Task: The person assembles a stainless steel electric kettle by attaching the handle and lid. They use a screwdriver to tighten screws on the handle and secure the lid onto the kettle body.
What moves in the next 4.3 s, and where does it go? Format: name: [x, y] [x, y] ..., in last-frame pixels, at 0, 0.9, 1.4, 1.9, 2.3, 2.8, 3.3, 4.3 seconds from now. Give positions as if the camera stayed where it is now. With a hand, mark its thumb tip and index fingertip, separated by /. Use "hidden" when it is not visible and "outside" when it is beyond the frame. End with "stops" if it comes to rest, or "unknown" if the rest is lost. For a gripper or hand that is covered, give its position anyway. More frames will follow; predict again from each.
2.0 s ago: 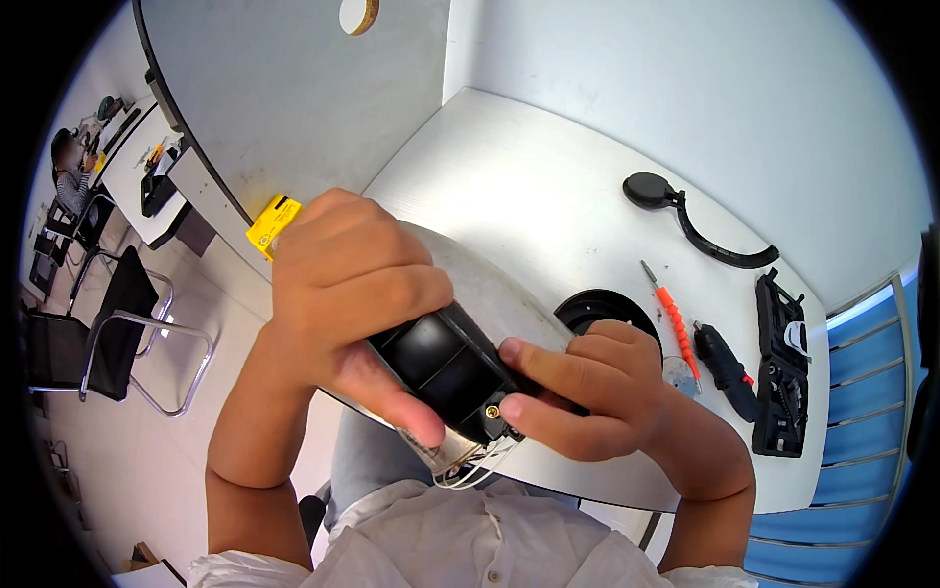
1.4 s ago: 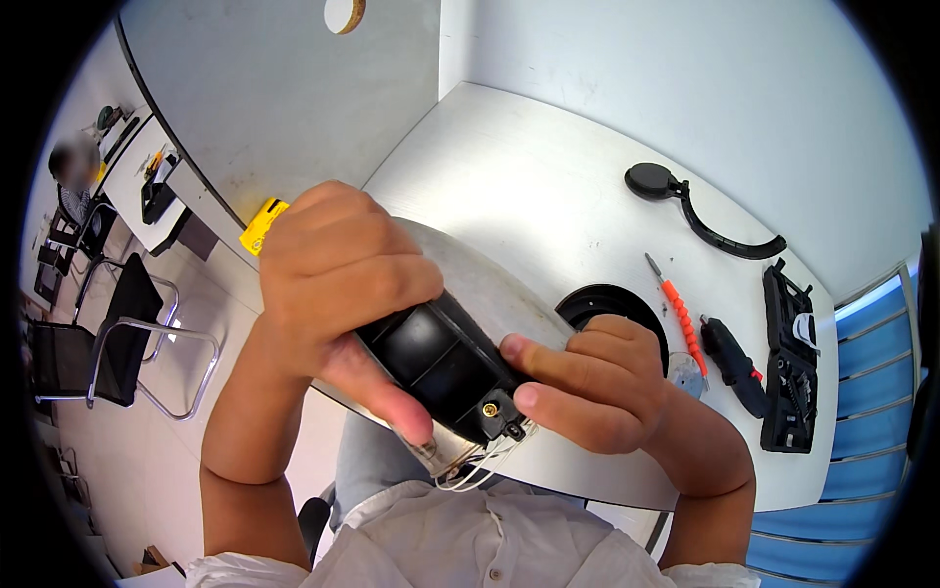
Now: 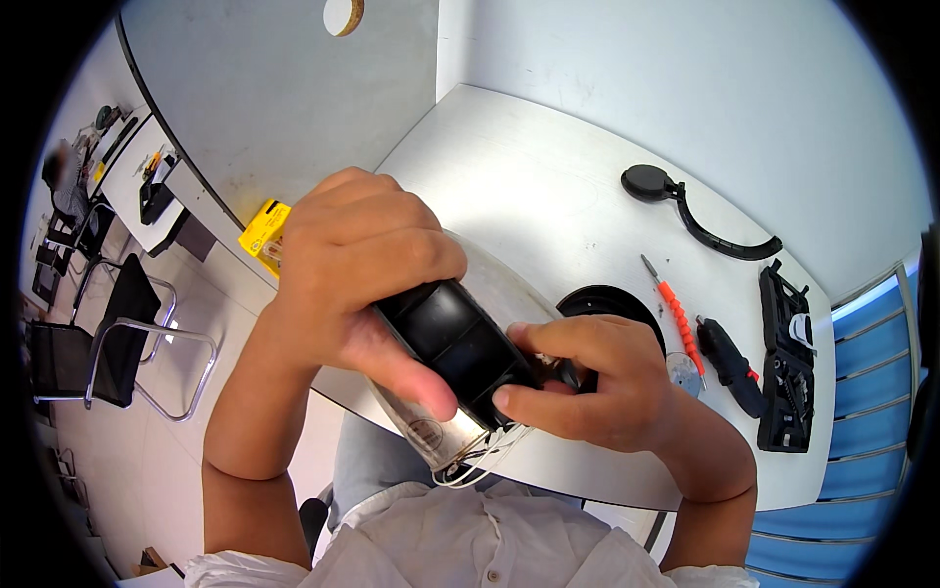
stainless steel kettle with black handle: [433, 332] [438, 337] [434, 342] [433, 342] [434, 337] [429, 339] [416, 358] [410, 346]
black-handled screwdriver: [573, 376] hidden hidden [554, 361] [516, 423] [518, 374] [520, 326] hidden
left hand: [458, 423]/[432, 274] [470, 414]/[438, 273] [467, 415]/[433, 276] [466, 412]/[433, 276] [477, 398]/[448, 272] [485, 384]/[470, 257] [484, 386]/[480, 262] [479, 331]/[460, 267]
right hand: [534, 388]/[501, 392] [540, 399]/[530, 383] [534, 411]/[522, 400] [594, 401]/[570, 381] unknown

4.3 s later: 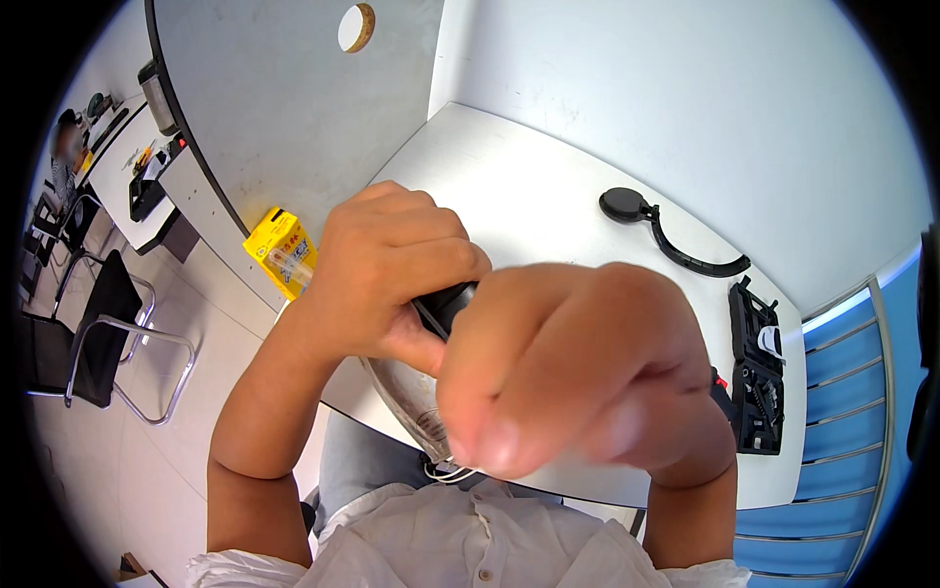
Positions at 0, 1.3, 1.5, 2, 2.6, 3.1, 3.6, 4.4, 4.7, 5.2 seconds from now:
stainless steel kettle with black handle: [419, 350] [441, 413] [430, 332] [430, 372] [431, 373] [429, 370] [457, 421] [430, 380] [424, 343] [433, 336]
black-handled screwdriver: hidden [599, 387] [593, 386] [575, 381] [544, 355] [597, 329] [631, 398] [570, 361] [584, 405] [609, 420]
left hand: [479, 338]/[465, 281] [475, 346]/[455, 278] [485, 350]/[463, 283] [493, 366]/[461, 271] [495, 362]/[465, 277] [489, 372]/[463, 278] [482, 331]/[468, 277] [486, 359]/[459, 277] [485, 345]/[463, 278] [490, 351]/[463, 280]
right hand: [576, 463]/[434, 402] [581, 456]/[509, 418] [566, 492]/[500, 461] [654, 404]/[530, 388] [599, 394]/[485, 385] [592, 381]/[505, 348] [629, 432]/[556, 393] [630, 382]/[493, 356] [582, 465]/[509, 402] [668, 476]/[539, 431]

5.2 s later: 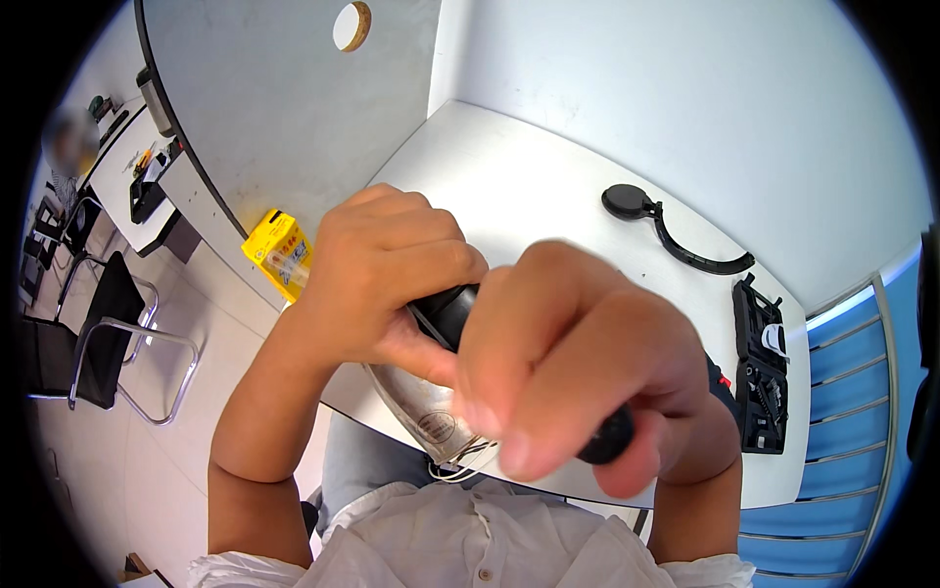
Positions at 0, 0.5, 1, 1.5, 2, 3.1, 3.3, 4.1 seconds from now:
stainless steel kettle with black handle: [430, 338] [435, 328] [444, 338] [445, 334] [444, 333] [453, 320] [434, 334] [434, 369]
black-handled screwdriver: [602, 435] [576, 415] [584, 401] [530, 380] hidden [591, 347] [583, 318] hidden
left hand: [488, 353]/[460, 281] [488, 349]/[459, 275] [494, 382]/[460, 278] [494, 375]/[458, 274] [497, 386]/[462, 278] [500, 362]/[470, 275] [495, 346]/[465, 268] [502, 373]/[468, 274]
right hand: [660, 497]/[531, 442] [668, 428]/[533, 401] [507, 455]/[531, 388] [582, 427]/[599, 363] [558, 384]/[566, 344] [567, 398]/[539, 381] [563, 359]/[553, 354] [539, 362]/[507, 320]

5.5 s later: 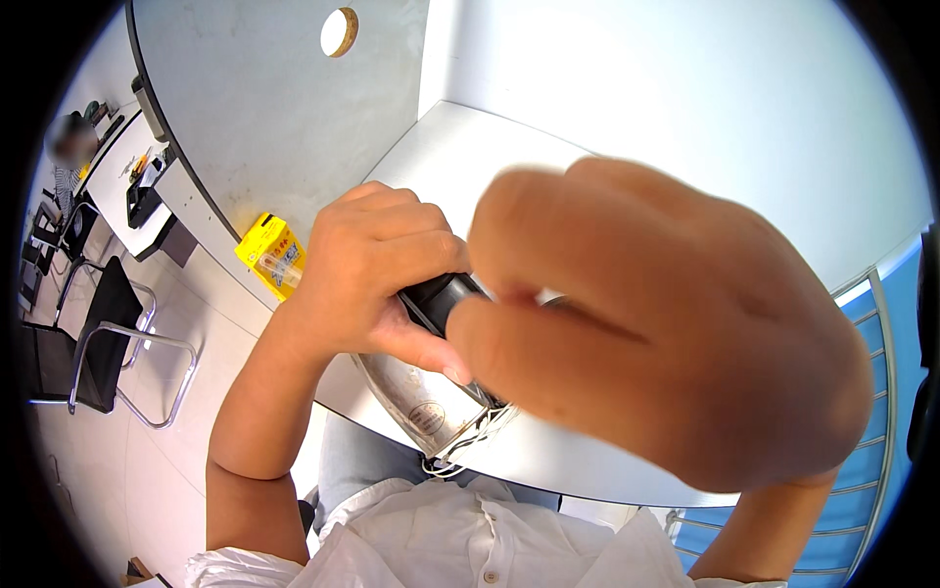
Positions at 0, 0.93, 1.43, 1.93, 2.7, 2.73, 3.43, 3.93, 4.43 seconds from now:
stainless steel kettle with black handle: [419, 360] [430, 349] [433, 349] [432, 334] [432, 327] [432, 328] [422, 357] [420, 357] [428, 333]
black-handled screwdriver: hidden hidden hidden [512, 360] [499, 368] [499, 365] hidden hidden [745, 306]
left hand: [472, 353]/[444, 270] [485, 371]/[445, 271] [483, 371]/[449, 270] [485, 364]/[454, 264] [484, 362]/[455, 253] [485, 362]/[456, 252] [477, 342]/[446, 261] [466, 386]/[429, 285] [476, 360]/[438, 264]
right hand: [527, 352]/[523, 326] [539, 354]/[558, 323] [560, 332]/[575, 354] [619, 324]/[608, 309] [559, 337]/[578, 332] [562, 331]/[583, 326] [530, 341]/[554, 365] [603, 381]/[634, 458] [745, 339]/[757, 317]

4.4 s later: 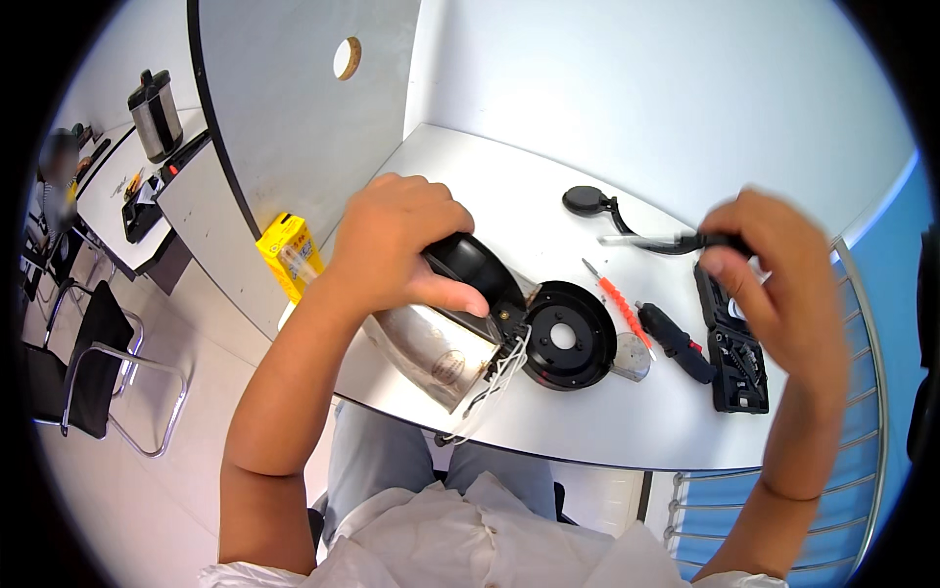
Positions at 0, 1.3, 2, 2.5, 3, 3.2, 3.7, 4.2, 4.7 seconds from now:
stainless steel kettle with black handle: [438, 312] [495, 187] [485, 184] [496, 203] stops
black-handled screwdriver: [698, 241] [668, 324] [663, 332] [669, 332] [711, 358] [655, 502] hidden hidden hidden
left hand: [488, 315]/[453, 238] [511, 305]/[537, 274] [521, 279]/[535, 271] [532, 313]/[538, 312] [362, 473]/[360, 461] [329, 481]/[324, 463] [340, 495]/[340, 488] [353, 469]/[351, 466] [350, 451]/[343, 440]
right hand: [703, 267]/[710, 248] [671, 330]/[679, 318] [668, 336]/[677, 322] [669, 337]/[677, 323] [692, 359]/[696, 354] [635, 510]/[634, 507] [548, 518]/[543, 522] [555, 496]/[553, 497] [559, 481]/[560, 480]

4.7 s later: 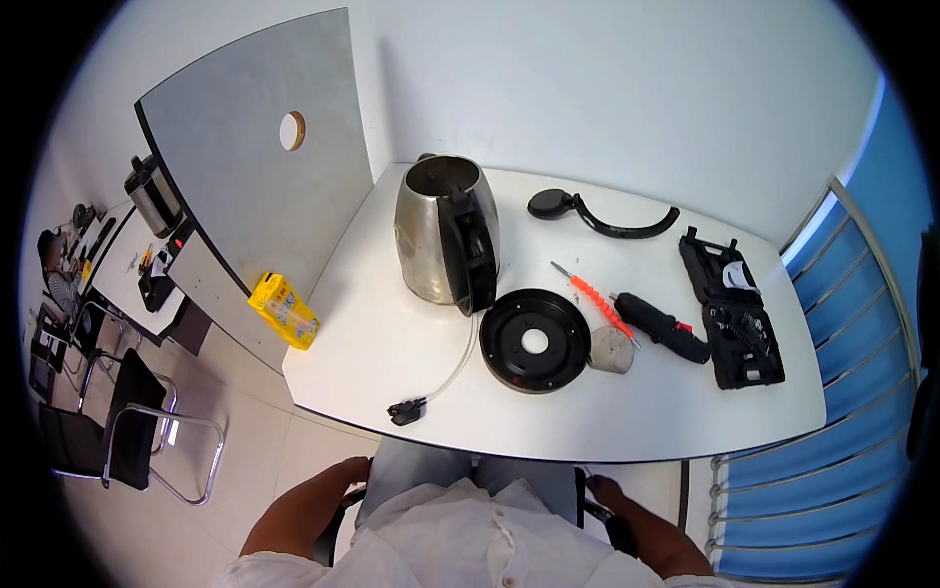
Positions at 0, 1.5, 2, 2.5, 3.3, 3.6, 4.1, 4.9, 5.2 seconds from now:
black-handled screwdriver: hidden hidden [626, 327] [627, 312] [618, 327] [633, 303] [665, 296] [658, 299] [627, 320]
round metal kettle lid: [611, 350] [611, 350] [611, 350] [611, 350] [612, 338] [622, 323] [645, 299] [637, 302] [616, 336]
left hand: [375, 481]/[369, 472] [432, 263]/[467, 245] [445, 236]/[473, 195] [423, 208]/[404, 163] [421, 220]/[393, 178] [437, 230]/[415, 184] [444, 235]/[425, 187] [439, 247]/[426, 193] [442, 248]/[434, 197]
right hand: [583, 484]/[585, 482] [569, 528]/[568, 516] [615, 336]/[620, 320] [618, 322]/[617, 310] [606, 352]/[604, 313] [621, 323]/[614, 295] [661, 289]/[651, 267] [658, 287]/[643, 270] [610, 331]/[609, 311]

